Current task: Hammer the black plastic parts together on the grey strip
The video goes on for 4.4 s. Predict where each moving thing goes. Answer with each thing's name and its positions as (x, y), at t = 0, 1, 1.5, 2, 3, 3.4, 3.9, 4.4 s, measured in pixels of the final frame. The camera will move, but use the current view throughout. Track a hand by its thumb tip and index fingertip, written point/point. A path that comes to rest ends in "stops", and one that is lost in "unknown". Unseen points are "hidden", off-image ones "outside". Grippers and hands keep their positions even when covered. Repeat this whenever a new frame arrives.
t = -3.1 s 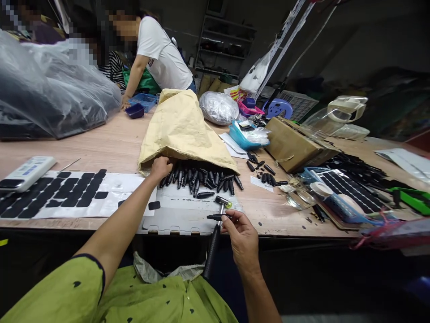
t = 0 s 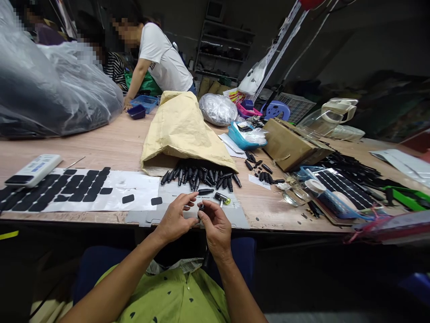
black tapered plastic barrel: (201, 207) (201, 197) (200, 195) (197, 193) (204, 191) stops
left hand: (198, 219)/(201, 193) (207, 202)/(210, 198) (206, 199)/(209, 195) (206, 197)/(206, 195) (204, 193)/(207, 194) (204, 194)/(205, 198) stops
right hand: (200, 211)/(202, 202) (219, 195)/(221, 182) (258, 172)/(258, 173) unknown

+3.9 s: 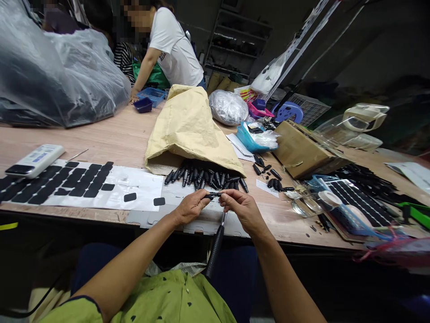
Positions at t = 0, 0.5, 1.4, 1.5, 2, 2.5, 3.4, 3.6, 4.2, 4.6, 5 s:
black tapered plastic barrel: (210, 196) (211, 197) (210, 199) (210, 200) (210, 201) (211, 204) (212, 205) (212, 206) (212, 203) (213, 206) (213, 209)
left hand: (211, 199)/(212, 202) (211, 201)/(212, 203) (210, 203)/(211, 203) (211, 204)/(211, 205) (211, 204)/(211, 205) (213, 209)/(212, 208) (214, 209)/(212, 208) (214, 210)/(212, 210) (212, 208)/(212, 207) (215, 210)/(214, 211) (214, 215)/(211, 214)
right hand: (222, 195)/(219, 195) (218, 197)/(214, 196) (215, 200)/(213, 197) (215, 201)/(213, 199) (215, 201)/(213, 201) (220, 204)/(215, 203) (217, 204)/(216, 207) (217, 204)/(217, 212) (214, 203)/(213, 204) (218, 204)/(217, 209) (214, 205)/(218, 213)

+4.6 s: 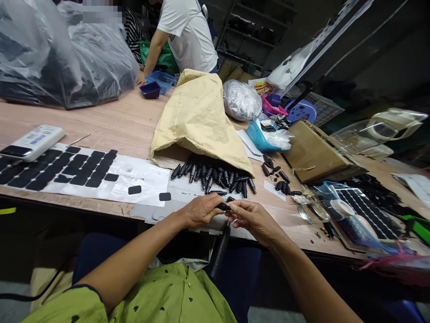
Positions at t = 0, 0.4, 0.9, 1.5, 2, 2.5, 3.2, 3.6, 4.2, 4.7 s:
right hand: (230, 205)/(226, 210) (225, 207)/(227, 214) (224, 205)/(228, 213) (225, 208)/(224, 221) (221, 207)/(222, 221) (227, 200)/(223, 214) (229, 203)/(227, 203) (227, 202)/(227, 206) (234, 204)/(230, 196) (231, 205)/(228, 202)

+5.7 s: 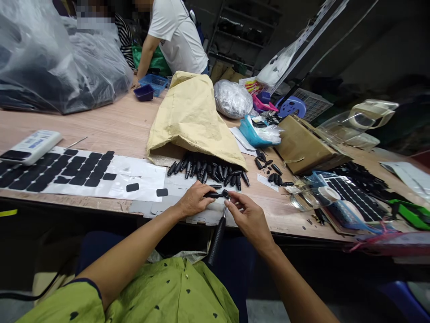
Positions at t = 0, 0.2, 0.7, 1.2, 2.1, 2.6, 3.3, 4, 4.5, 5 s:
small mallet with black handle and yellow face: (220, 229) (220, 228) (233, 232) (231, 230) (223, 232) (227, 231) (234, 230) (227, 234) (232, 232) (220, 234)
black tapered plastic barrel: (212, 195) (209, 194) (209, 198) (209, 199) (207, 198) (209, 199) (207, 199) stops
left hand: (212, 199)/(217, 194) (208, 197)/(211, 193) (209, 196)/(212, 196) (209, 198)/(213, 197) (206, 201)/(212, 196) (205, 199)/(210, 198) (204, 195)/(208, 195) (201, 201)/(208, 199) (205, 200)/(209, 200) (204, 201)/(209, 202)
right hand: (226, 202)/(227, 194) (222, 220)/(229, 210) (226, 232)/(228, 223) (224, 233)/(228, 214) (219, 234)/(220, 214) unknown

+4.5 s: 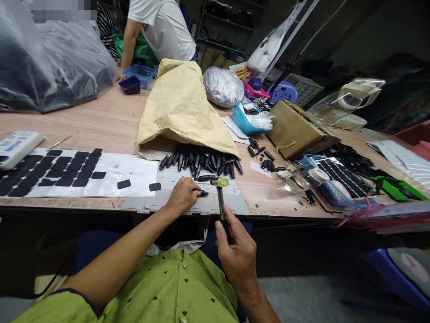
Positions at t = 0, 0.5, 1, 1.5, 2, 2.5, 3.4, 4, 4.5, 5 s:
small mallet with black handle and yellow face: (224, 220) (213, 222) (218, 222) (249, 212) stops
black tapered plastic barrel: (201, 194) (199, 192) (201, 193) (204, 187) (205, 195) (199, 201) (194, 199) (192, 192) (247, 163) (266, 164)
left hand: (199, 191)/(202, 191) (197, 193)/(202, 193) (198, 193)/(202, 193) (201, 181)/(203, 188) (205, 183)/(201, 194) (195, 176)/(195, 194) (193, 175)/(193, 193) (185, 170)/(190, 182) (189, 173)/(194, 177) (201, 182)/(201, 186)
right hand: (217, 224)/(219, 205) (213, 225)/(214, 206) (217, 225)/(216, 207) (246, 204)/(247, 197) (208, 166)/(198, 173) (206, 166)/(191, 175) (210, 169)/(190, 173) (194, 187)/(193, 181) (252, 167)/(251, 163) (269, 157)/(267, 156)

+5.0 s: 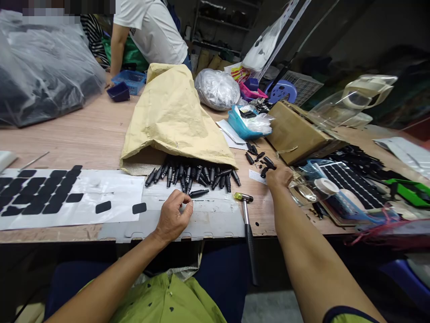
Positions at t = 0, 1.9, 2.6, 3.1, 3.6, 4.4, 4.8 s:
small mallet with black handle and yellow face: (249, 233) (198, 246) (199, 245) (193, 243) (193, 243) (228, 232) (228, 232)
black tapered plastic barrel: (198, 193) (176, 208) (177, 206) (176, 207) (176, 207) (179, 209) (180, 235)
left hand: (190, 201)/(191, 207) (176, 213)/(176, 205) (178, 213)/(176, 203) (178, 211)/(178, 207) (178, 212)/(177, 207) (178, 212)/(177, 208) (180, 242)/(181, 234)
right hand: (269, 165)/(267, 163) (195, 244)/(197, 221) (196, 240)/(200, 218) (191, 240)/(194, 218) (192, 240)/(193, 217) (223, 226)/(222, 215) (223, 224)/(222, 213)

